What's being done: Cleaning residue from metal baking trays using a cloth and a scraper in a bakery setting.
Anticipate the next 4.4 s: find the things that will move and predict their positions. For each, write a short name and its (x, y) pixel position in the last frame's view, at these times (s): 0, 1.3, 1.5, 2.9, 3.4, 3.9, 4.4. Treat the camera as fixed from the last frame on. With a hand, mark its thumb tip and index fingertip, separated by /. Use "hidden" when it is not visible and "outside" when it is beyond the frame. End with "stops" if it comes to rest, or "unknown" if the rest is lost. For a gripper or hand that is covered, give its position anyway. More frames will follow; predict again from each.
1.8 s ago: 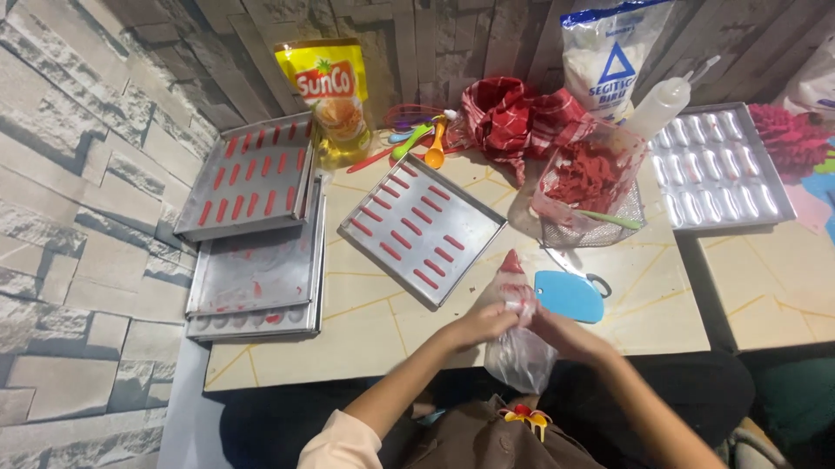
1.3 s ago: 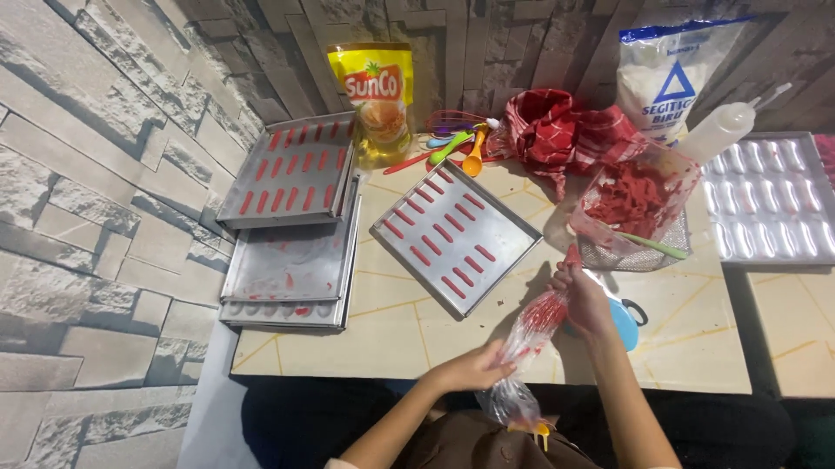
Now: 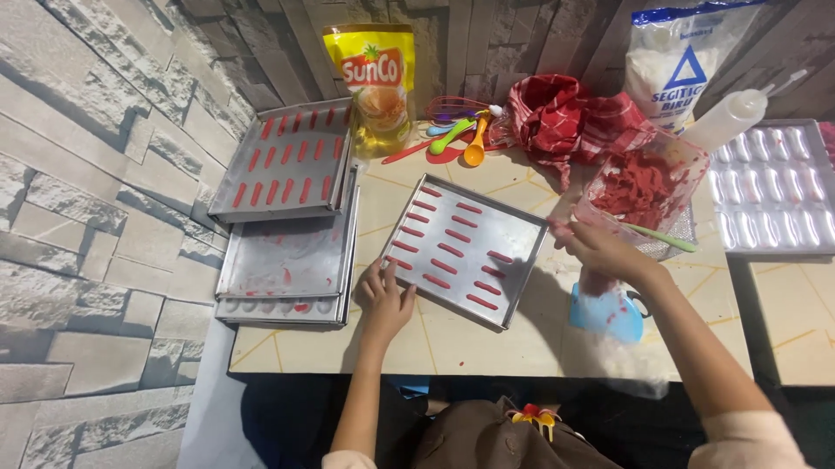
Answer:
plastic piping bag with red batter: (600, 280) (553, 242) (553, 241) (561, 244) (564, 245) (582, 237) (563, 232)
left hand: (413, 286)/(394, 260) (401, 237)/(399, 226) stops
right hand: (557, 235)/(564, 245) (515, 240)/(520, 242) (561, 253)/(509, 227) (526, 241)/(537, 246) (539, 241)/(545, 249) (542, 239)/(551, 246) (551, 227)/(543, 228)

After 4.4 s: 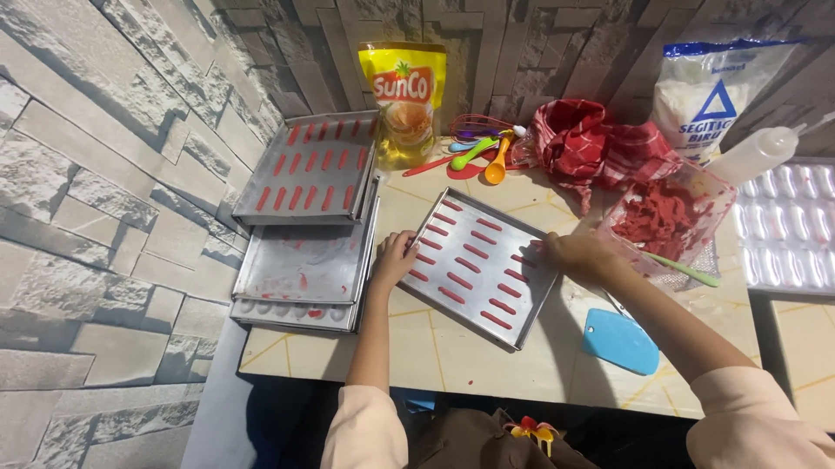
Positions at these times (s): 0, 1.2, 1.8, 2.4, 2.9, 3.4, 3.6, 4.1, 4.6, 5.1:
metal baking tray with red batter strips: (481, 267) (481, 267) (481, 267) (481, 267) (481, 267) (481, 267) (481, 267) (482, 268) (478, 269) (492, 287)
plastic piping bag with red batter: (584, 258) (571, 253) (570, 252) (576, 254) (581, 256) (584, 256) (585, 257) (635, 283) (639, 317) (639, 320)
left hand: (418, 248)/(416, 238) (419, 248)/(419, 239) (419, 248)/(419, 240) (419, 249)/(419, 241) (419, 249)/(419, 241) (419, 249)/(418, 242) (419, 250)/(419, 242) (418, 246)/(414, 242) (410, 253)/(406, 251) (424, 303)/(410, 293)
right hand: (573, 252)/(564, 252) (560, 251)/(551, 246) (561, 250)/(554, 248) (560, 247)/(552, 246) (563, 249)/(556, 251) (568, 259)/(567, 258) (571, 258)/(570, 258) (582, 280)/(591, 266) (587, 350)/(582, 336) (581, 344)/(578, 329)

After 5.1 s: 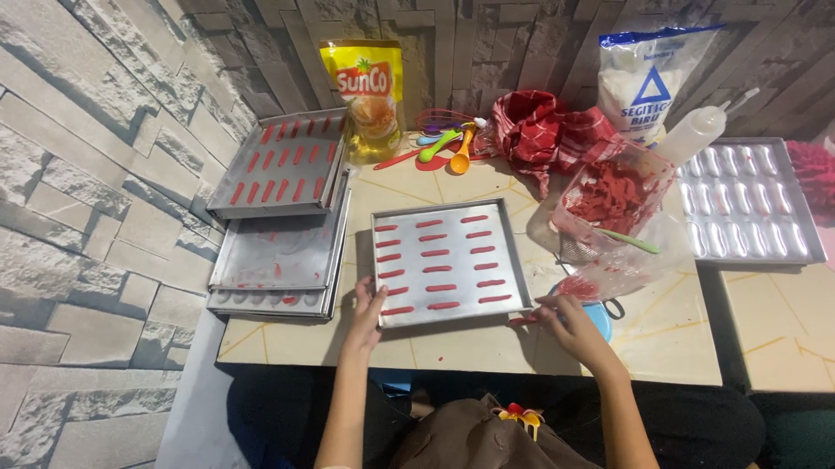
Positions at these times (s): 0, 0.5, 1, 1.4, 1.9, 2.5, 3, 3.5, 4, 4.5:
metal baking tray with red batter strips: (447, 262) (461, 291) (437, 291) (432, 289) (428, 286) (429, 289) (431, 287) (444, 292) (449, 286) (452, 291)
plastic piping bag with red batter: (587, 285) (557, 263) stops
red silicone spatula: (440, 162) (440, 162) (440, 162) (440, 162) (440, 162) (449, 158) (489, 202) (574, 247) (551, 248) (548, 248)
left hand: (389, 284)/(376, 277) (394, 322)/(402, 314) (399, 329)/(403, 316) (398, 324)/(400, 312) (393, 323)/(396, 311) (390, 323)/(402, 317) (398, 333)/(403, 317) (398, 335)/(403, 314) (397, 317)/(403, 303) (400, 327)/(398, 301)
right hand: (538, 313)/(536, 300) (545, 295)/(536, 287) (525, 272)/(517, 269) (515, 261)/(509, 256) (529, 251)/(525, 245) (465, 162)/(467, 146) (500, 213)/(508, 210) (613, 256)/(601, 245) (578, 260)/(567, 249) (578, 257)/(561, 246)

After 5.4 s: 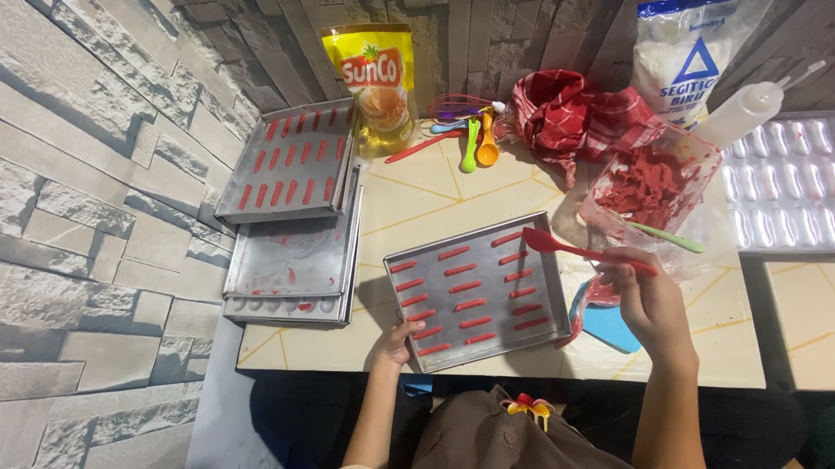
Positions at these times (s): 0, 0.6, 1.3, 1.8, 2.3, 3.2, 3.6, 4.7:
red silicone spatula: (587, 254) (586, 258) (573, 269) (586, 270) (589, 278) (566, 283) (595, 289) (584, 283)
right hand: (622, 268)/(613, 255) (610, 276)/(605, 261) (604, 284)/(591, 271) (614, 286)/(601, 275) (619, 289)/(602, 279) (590, 313)/(581, 292) (633, 297)/(614, 290) (616, 296)/(600, 290)

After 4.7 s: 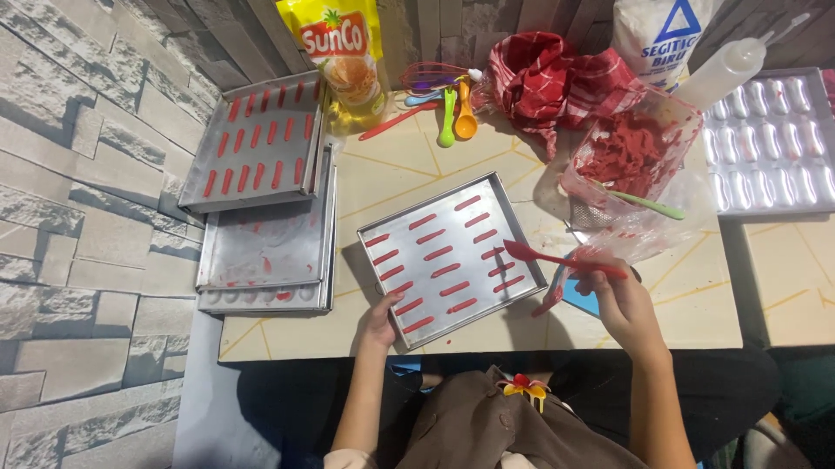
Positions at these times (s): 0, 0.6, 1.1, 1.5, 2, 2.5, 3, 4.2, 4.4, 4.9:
red silicone spatula: (564, 261) (555, 259) (560, 258) (565, 269) (559, 270) (564, 276) (519, 267) (489, 251) (476, 253) (468, 235)
right hand: (597, 270)/(581, 264) (589, 263)/(573, 257) (592, 264)/(576, 257) (597, 274)/(585, 267) (587, 279)/(577, 273) (593, 283)/(584, 277) (549, 272)/(536, 263) (516, 260)/(505, 245) (500, 268)/(490, 251) (491, 251)/(481, 233)

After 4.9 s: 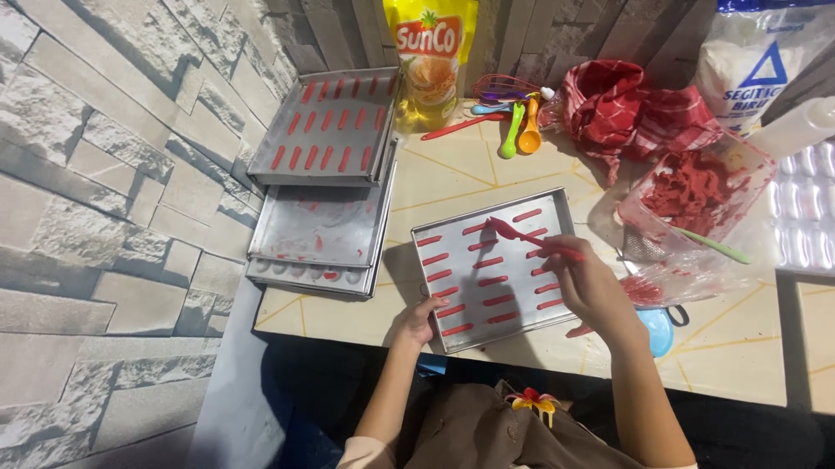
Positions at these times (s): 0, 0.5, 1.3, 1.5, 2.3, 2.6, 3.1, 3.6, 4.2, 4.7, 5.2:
metal baking tray with red batter strips: (498, 270) (501, 276) (311, 168) (311, 134) (309, 115) (319, 108) (319, 107) (317, 136) stops
red silicone spatula: (535, 241) (587, 257) (647, 258) (645, 263) (625, 269) (626, 267) (618, 269) (612, 275) (585, 286) (590, 293) (582, 293)
left hand: (446, 304)/(449, 288) (443, 301)/(456, 292) (298, 225)/(305, 209) (292, 179)/(303, 171) (299, 142)/(309, 141) (312, 129)/(325, 128) (302, 123)/(323, 123) (292, 168)/(308, 163) (315, 289)/(309, 262) (290, 277)/(287, 274) (302, 254)/(312, 241)
right hand: (556, 260)/(548, 242) (626, 279)/(615, 261) (729, 279)/(710, 264) (724, 281)/(705, 266) (700, 283)/(681, 267) (699, 282)/(679, 266) (688, 279)/(666, 264) (681, 283)/(657, 270) (650, 286)/(630, 276) (657, 296)/(635, 283) (646, 294)/(625, 284)

